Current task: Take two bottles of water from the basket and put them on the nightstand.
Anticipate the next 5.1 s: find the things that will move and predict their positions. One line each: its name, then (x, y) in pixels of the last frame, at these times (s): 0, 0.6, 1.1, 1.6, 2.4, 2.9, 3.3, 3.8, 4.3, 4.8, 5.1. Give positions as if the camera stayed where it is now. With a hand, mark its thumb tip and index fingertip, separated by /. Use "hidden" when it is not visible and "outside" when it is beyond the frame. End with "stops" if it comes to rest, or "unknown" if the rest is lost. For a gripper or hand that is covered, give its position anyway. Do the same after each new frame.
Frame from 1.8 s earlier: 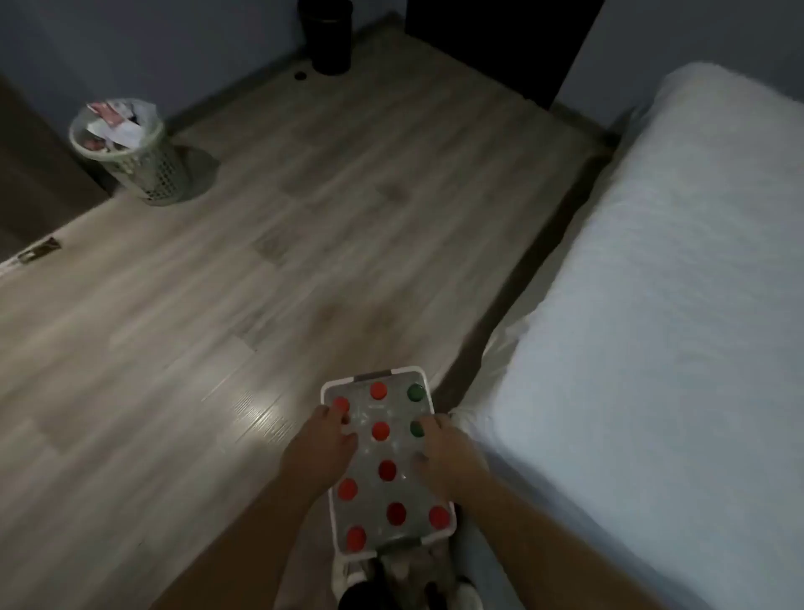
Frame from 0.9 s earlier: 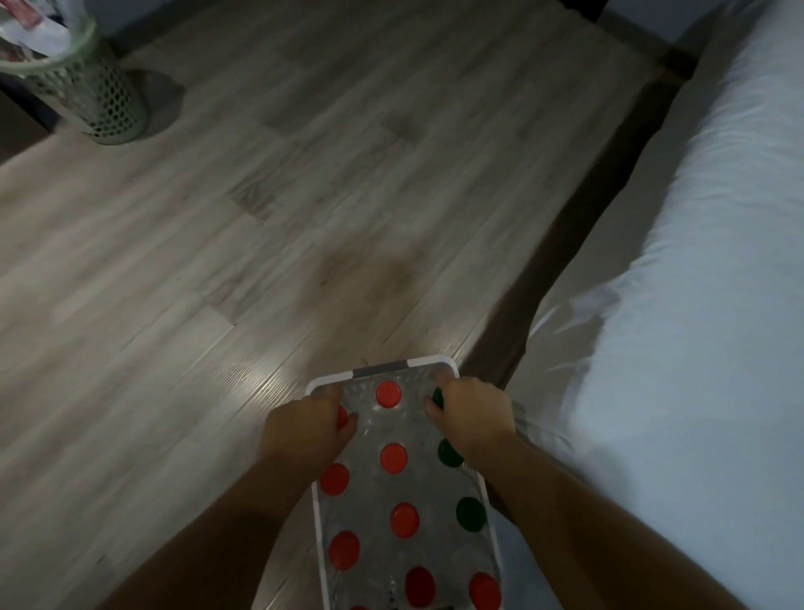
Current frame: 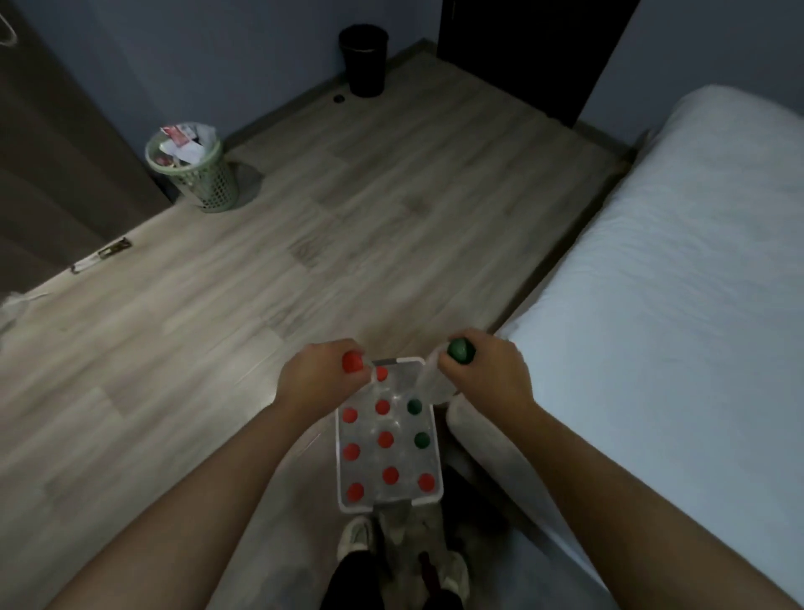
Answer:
red-capped water bottle: (357, 374) (402, 540) outside hidden hidden hidden hidden hidden hidden hidden hidden
green-capped water bottle: (443, 370) outside outside hidden hidden hidden hidden hidden hidden hidden hidden
left hand: (367, 361)/(364, 358) (464, 511)/(452, 484) outside unknown
right hand: (441, 352)/(448, 351) outside unknown

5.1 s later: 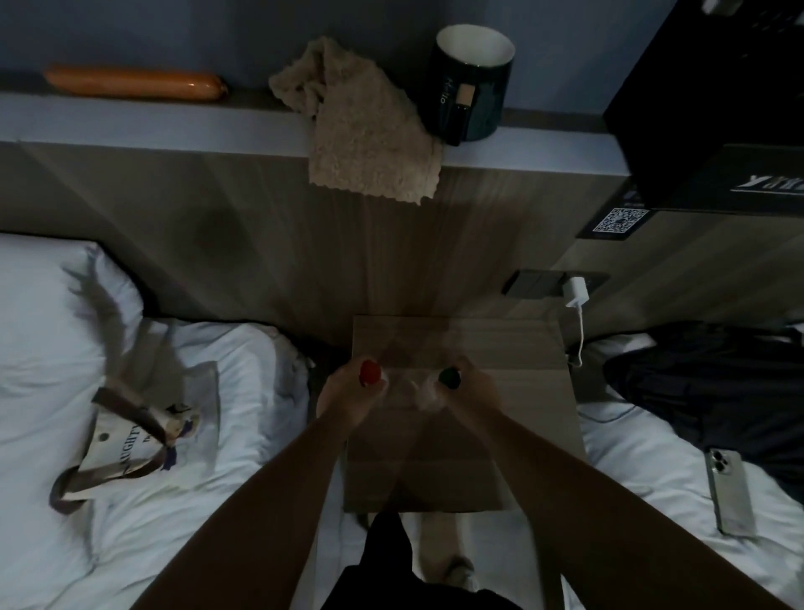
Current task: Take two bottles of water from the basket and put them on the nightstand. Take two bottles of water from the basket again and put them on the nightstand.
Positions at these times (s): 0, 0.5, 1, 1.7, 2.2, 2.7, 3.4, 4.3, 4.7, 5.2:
left hand: (388, 380)/(377, 367) (390, 473)/(368, 447) outside outside unknown
right hand: (431, 383)/(444, 377) (474, 448)/(479, 422) (539, 586)/(511, 529) outside outside unknown

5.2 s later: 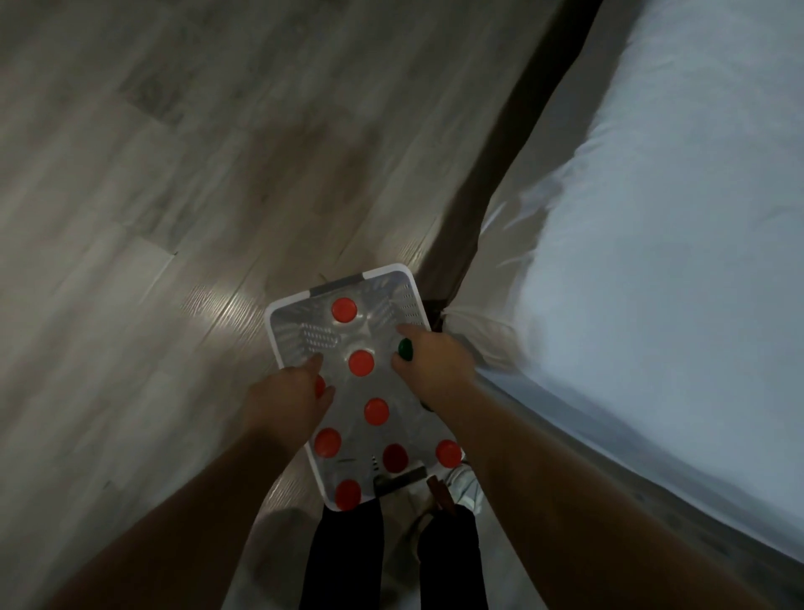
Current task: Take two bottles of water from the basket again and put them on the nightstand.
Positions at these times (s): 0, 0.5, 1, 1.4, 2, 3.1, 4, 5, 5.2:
red-capped water bottle: (319, 387) (305, 414) outside outside hidden outside outside outside outside
green-capped water bottle: (406, 351) (437, 372) outside outside hidden hidden outside outside outside
left hand: (336, 376)/(327, 349) (324, 402)/(316, 376) outside unknown
right hand: (396, 350)/(397, 330) (429, 379)/(433, 340) outside unknown

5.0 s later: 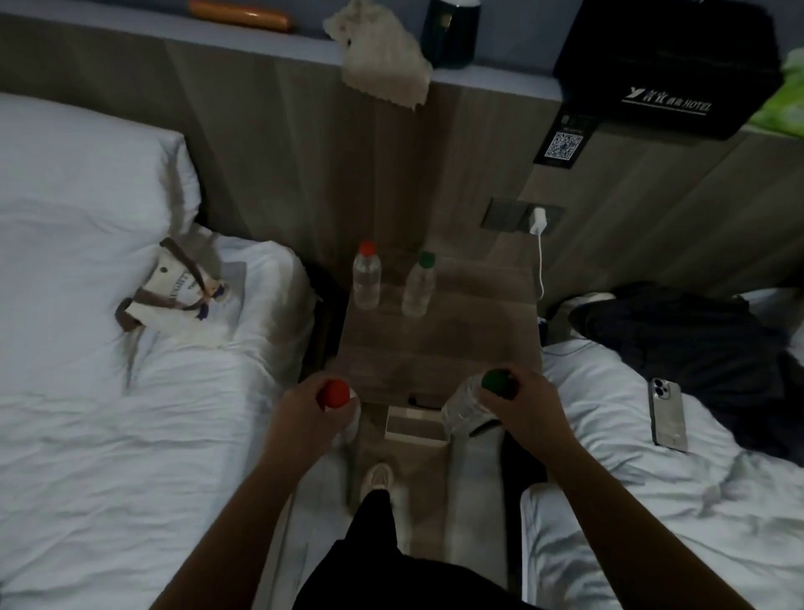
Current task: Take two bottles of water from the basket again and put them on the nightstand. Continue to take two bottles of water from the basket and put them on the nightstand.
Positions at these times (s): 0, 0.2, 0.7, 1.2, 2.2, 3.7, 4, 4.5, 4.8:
red-capped water bottle: (340, 411) (351, 365) (375, 319) (376, 319) (375, 325) (375, 325) hidden hidden hidden
green-capped water bottle: (472, 402) (463, 351) (461, 296) (464, 287) (476, 295) hidden hidden hidden hidden
left hand: (356, 401)/(346, 384) (364, 348)/(356, 335) (391, 293)/(385, 286) (395, 289)/(390, 283) (429, 432)/(399, 421) outside outside unknown
right hand: (479, 390)/(486, 377) (468, 334)/(478, 326) (463, 285)/(470, 280) (462, 280)/(470, 278) (478, 362)/(473, 348) outside outside unknown

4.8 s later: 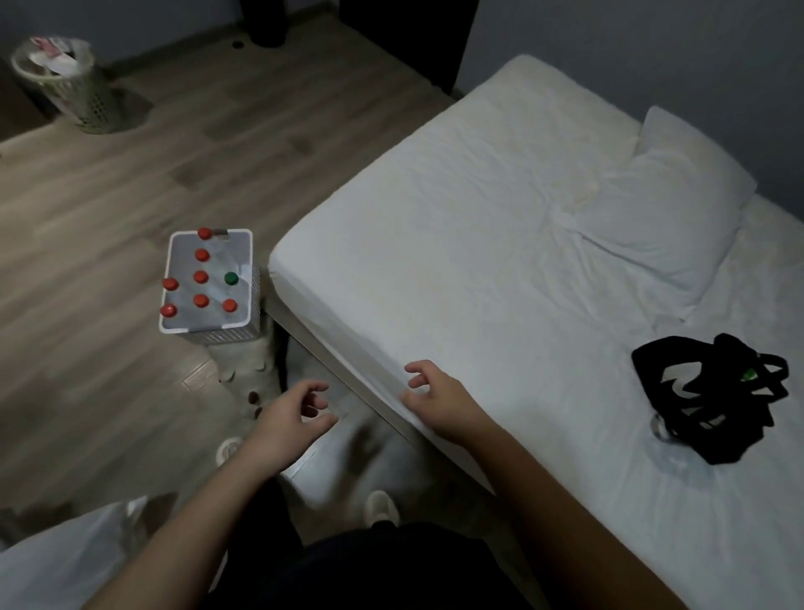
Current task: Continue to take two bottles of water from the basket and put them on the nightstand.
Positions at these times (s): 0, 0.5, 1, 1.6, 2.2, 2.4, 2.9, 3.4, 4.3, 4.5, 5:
red-capped water bottle: (173, 289) (173, 289) (173, 289) (173, 289) (176, 284) (167, 274) (116, 222) (150, 251) (362, 578) outside outside
green-capped water bottle: (232, 283) (232, 283) (232, 283) (232, 283) (234, 283) (230, 274) (192, 238) (231, 326) outside outside outside
left hand: (332, 421)/(327, 391) (174, 319)/(178, 299) (149, 274)/(142, 262) (174, 284)/(169, 269) (182, 273)/(185, 264) (174, 263)/(178, 257) (124, 211)/(132, 208) (152, 248)/(167, 239) (390, 585)/(396, 581) outside outside
right hand: (403, 389)/(405, 368) (246, 301)/(263, 284) (215, 262)/(233, 247) (215, 283)/(235, 267) (223, 277)/(234, 272) (219, 269)/(230, 264) (189, 235)/(202, 227) (234, 322)/(252, 313) outside outside outside

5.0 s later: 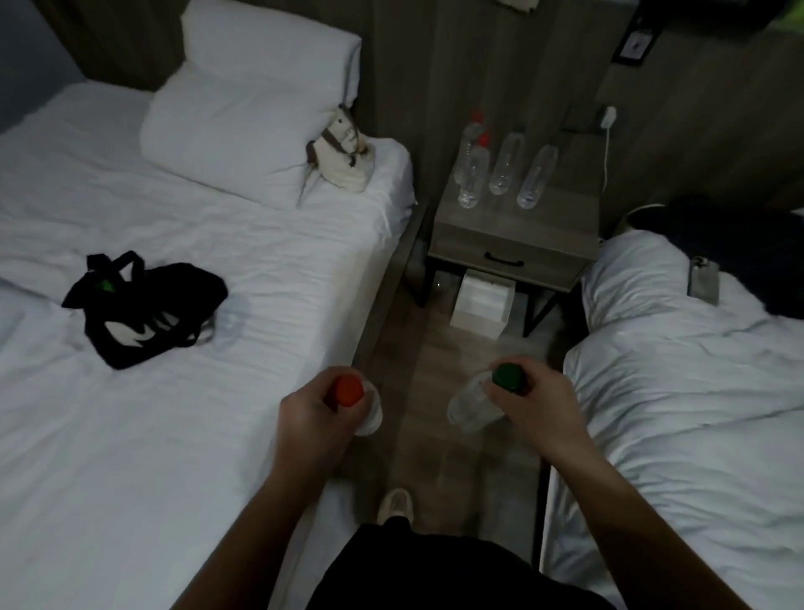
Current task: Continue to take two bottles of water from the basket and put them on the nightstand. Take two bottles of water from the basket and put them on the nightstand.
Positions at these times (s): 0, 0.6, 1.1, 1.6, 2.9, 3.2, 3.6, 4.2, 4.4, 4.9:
red-capped water bottle: (361, 405) (411, 306) (494, 225) (510, 184) (502, 165) stops
green-capped water bottle: (482, 399) (518, 315) (576, 230) (568, 198) (527, 178) stops
left hand: (371, 396)/(365, 382) (425, 282)/(422, 273) (510, 199)/(506, 190) (528, 162)/(527, 153) (519, 140)/(510, 144) (516, 137)/(507, 141) (520, 139)/(509, 138) (525, 198)/(504, 193) (524, 220)/(499, 219) (485, 357)/(453, 362)
right hand: (484, 386)/(491, 372) (523, 290)/(528, 279) (583, 202)/(585, 193) (577, 167)/(580, 161) (532, 149)/(535, 150) (531, 145)/(533, 145) (531, 139)/(537, 139) (549, 187)/(539, 177) (540, 210)/(525, 197) (498, 290)/(472, 267)

